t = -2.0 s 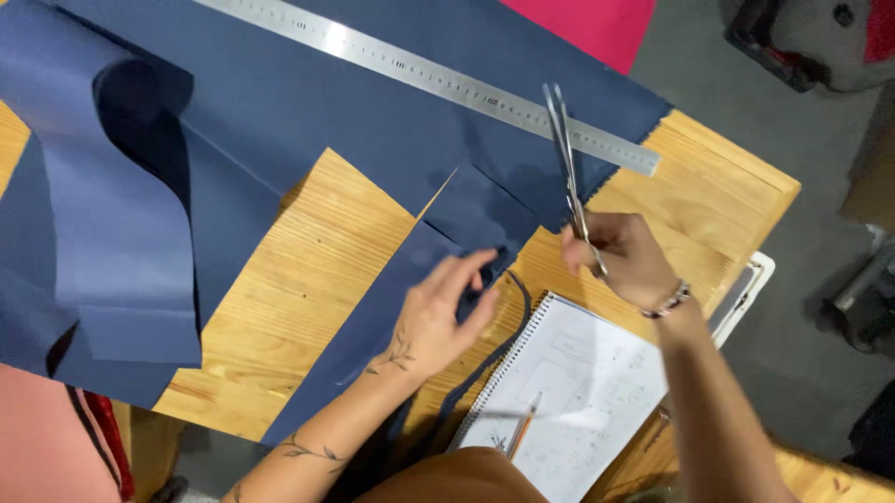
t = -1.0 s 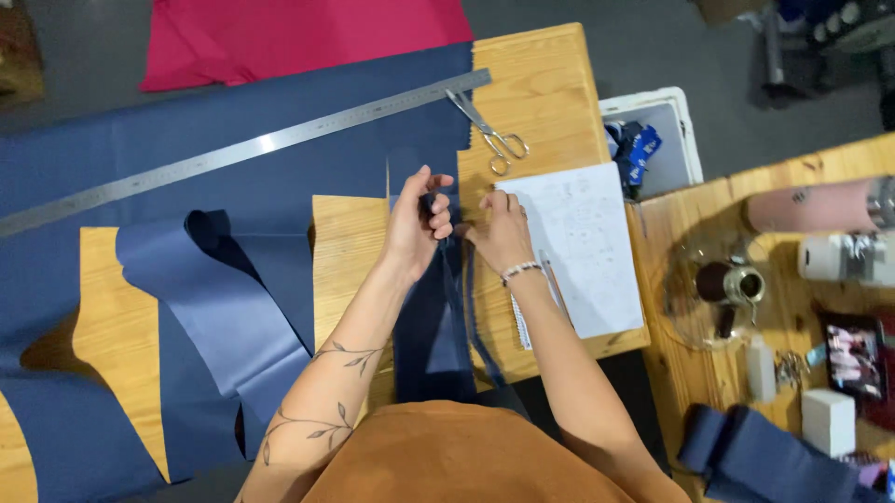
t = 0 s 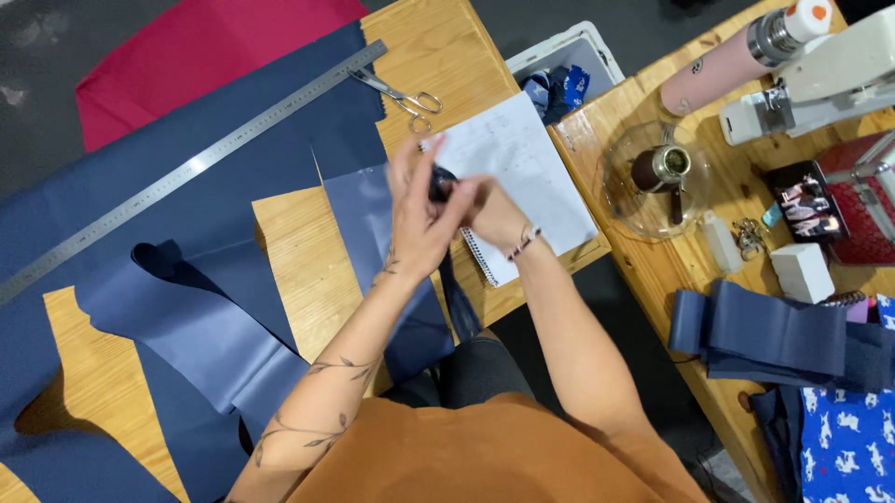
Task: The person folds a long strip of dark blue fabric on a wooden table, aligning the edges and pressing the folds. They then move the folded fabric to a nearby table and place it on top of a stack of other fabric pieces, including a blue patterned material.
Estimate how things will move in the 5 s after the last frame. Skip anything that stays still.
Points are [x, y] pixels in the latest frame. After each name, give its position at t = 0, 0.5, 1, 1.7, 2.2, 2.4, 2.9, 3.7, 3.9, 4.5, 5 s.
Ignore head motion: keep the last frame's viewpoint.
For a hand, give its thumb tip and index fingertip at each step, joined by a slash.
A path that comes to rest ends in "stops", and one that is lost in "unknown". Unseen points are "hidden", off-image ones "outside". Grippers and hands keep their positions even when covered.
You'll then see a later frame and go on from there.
thin dark blue fabric offcut: [442, 189] [471, 122] [448, 118] [539, 92] stops
long dark blue fabric strip: [378, 251] [378, 251] [378, 251] [387, 272] [386, 262] [386, 262] [403, 258] [404, 280] [402, 281] [391, 277] [357, 258]
left hand: [471, 187]/[444, 134] [363, 154]/[369, 182] [478, 78]/[472, 72] [355, 223]/[348, 221] [354, 171]/[343, 178] [354, 171]/[343, 178] [391, 189]/[381, 189] [386, 291]/[382, 288] [397, 291]/[390, 282] [366, 249]/[356, 237] [295, 197]/[307, 199]
right hand: [434, 205]/[435, 203] outside [471, 110]/[456, 79] [394, 171]/[392, 159] [365, 171]/[364, 157] [361, 172]/[359, 156] [407, 189]/[387, 168] [510, 244]/[509, 236] [477, 256]/[479, 249] [392, 240]/[412, 233] [332, 191]/[359, 166]

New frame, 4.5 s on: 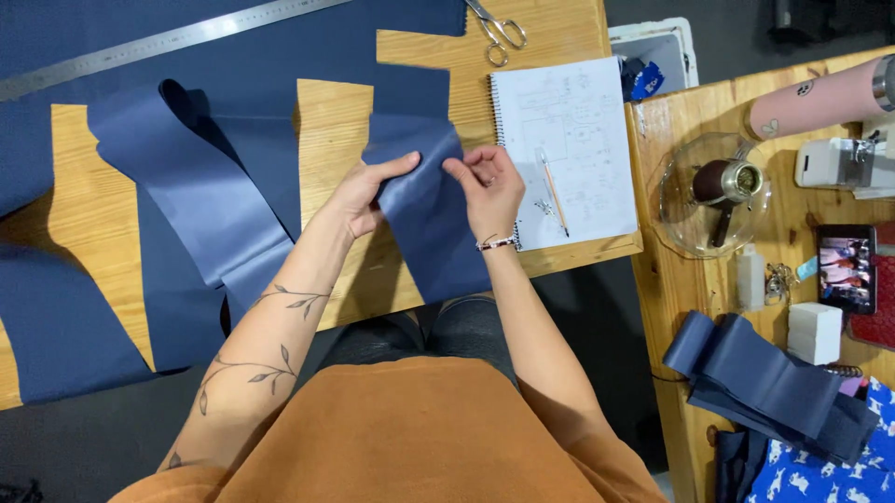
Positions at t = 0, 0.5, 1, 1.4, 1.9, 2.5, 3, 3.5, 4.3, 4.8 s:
long dark blue fabric strip: [427, 203] [404, 171] [351, 139] [345, 153] [345, 158] [379, 174] [378, 175] [379, 171] [385, 167] [388, 171]
left hand: [419, 160]/[409, 147] [381, 63]/[390, 72] outside [325, 126]/[305, 106] [356, 181]/[326, 142] [373, 179]/[334, 182] [430, 232]/[450, 225] [434, 229]/[450, 218] stops
right hand: [448, 161]/[470, 160] [424, 70]/[466, 48] [425, 134]/[425, 121] [383, 137]/[382, 126] [377, 137]/[379, 111] [555, 216]/[555, 203] [491, 238]/[496, 221] [481, 265]/[479, 255] [432, 267]/[430, 243] [558, 234]/[559, 224]

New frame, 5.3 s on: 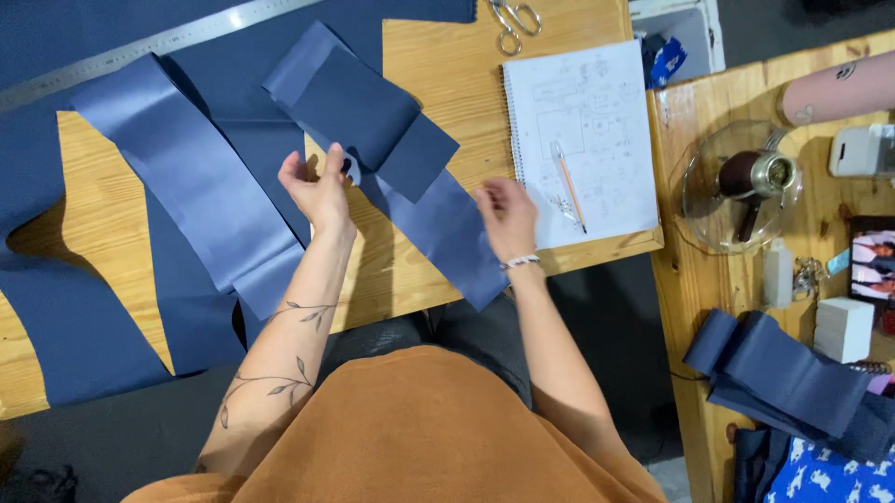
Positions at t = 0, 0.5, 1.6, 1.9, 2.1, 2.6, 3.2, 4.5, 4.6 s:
long dark blue fabric strip: [387, 161] [396, 158] [405, 182] [393, 184] [415, 208] [482, 265] [438, 212] [432, 156] [429, 155]
left hand: [340, 146]/[299, 157] [392, 195]/[401, 178] [355, 139]/[336, 138] [349, 146]/[299, 140] [374, 190]/[352, 158] [496, 337]/[471, 288] [458, 290]/[442, 282] [425, 259]/[409, 246] [411, 286]/[399, 272]
right hand: [478, 189]/[485, 183] [443, 160]/[446, 143] [455, 258]/[490, 217] [462, 263]/[493, 222] [495, 307]/[527, 253] [550, 382]/[581, 312] [469, 192]/[490, 166] [399, 176]/[404, 133] [399, 176]/[406, 135]

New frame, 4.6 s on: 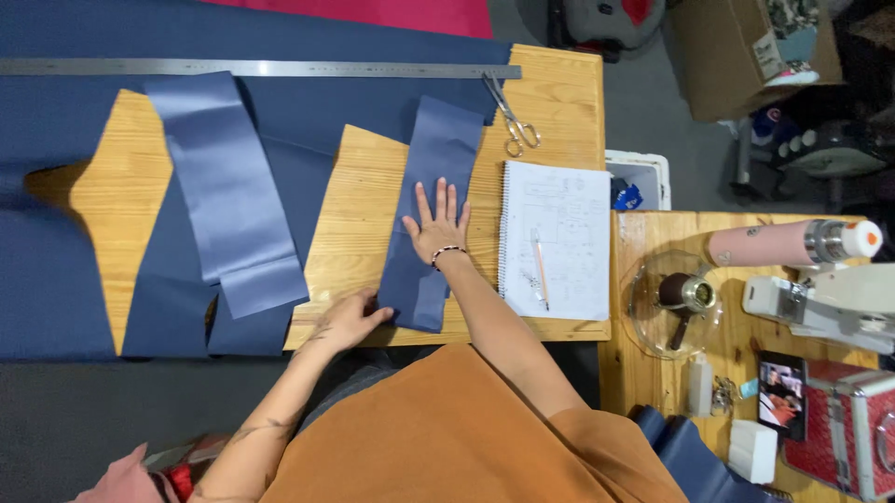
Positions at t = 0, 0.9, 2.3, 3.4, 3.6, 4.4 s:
long dark blue fabric strip: [227, 196] [227, 196] [325, 191] [195, 205] stops
left hand: [392, 309]/[382, 297] [379, 324]/[384, 304] [337, 277]/[326, 263] [420, 251]/[408, 211] [547, 343]/[555, 316] [681, 466]/[652, 430]
right hand: [405, 217]/[419, 186] [506, 332]/[500, 368] [378, 277]/[387, 266] [506, 330]/[509, 317] [612, 385]/[613, 378] outside

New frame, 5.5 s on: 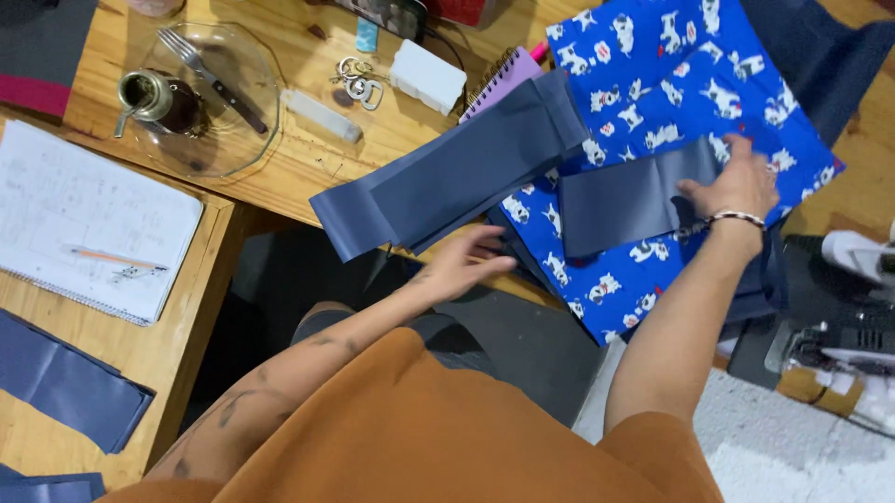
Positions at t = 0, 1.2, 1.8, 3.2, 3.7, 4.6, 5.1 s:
short folded dark blue fabric strip: [640, 198] [680, 186] stops
folded dark blue fabric strip: [468, 168] [406, 171] [471, 196] [595, 218] stops
folded dark blue fabric strip: [357, 221] [357, 221] [357, 221] [495, 176] [554, 256] [592, 237] [597, 235]
left hand: [511, 264]/[505, 232] [350, 208]/[338, 187] [404, 207]/[404, 187] [358, 235]/[351, 218] [449, 324]/[447, 304] [546, 230]/[554, 207] [548, 225]/[558, 209]
right hand: [682, 184]/[729, 139] [494, 160]/[503, 130] [569, 160]/[575, 130] [627, 137]/[641, 107] [656, 213]/[676, 198] [579, 291]/[616, 289] [568, 291]/[595, 282]

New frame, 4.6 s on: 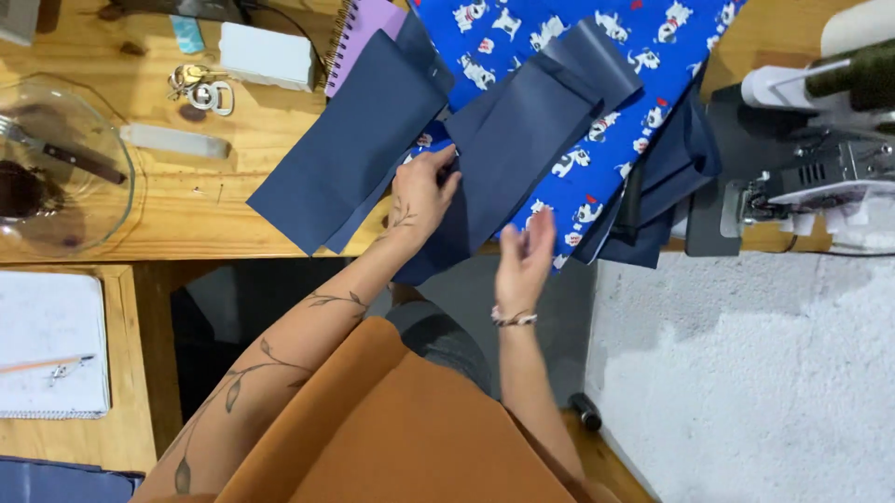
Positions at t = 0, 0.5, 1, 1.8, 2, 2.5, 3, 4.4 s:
folded dark blue fabric strip: [501, 168] [505, 163] [489, 157] [418, 162] [354, 205] [303, 342] [279, 217] [265, 226]
left hand: [457, 176]/[456, 149] [457, 171]/[460, 150] [452, 164]/[448, 152] [377, 262]/[378, 196] [339, 328]/[338, 245] [248, 385]/[283, 336] [245, 229]/[236, 211] [231, 239]/[229, 223]
right hand: [505, 228]/[544, 212] [499, 231]/[525, 211] [494, 236]/[510, 221] [384, 275]/[385, 269] [367, 280]/[412, 282] [381, 281]/[342, 246] [312, 140]/[301, 105] [319, 157]/[322, 136]

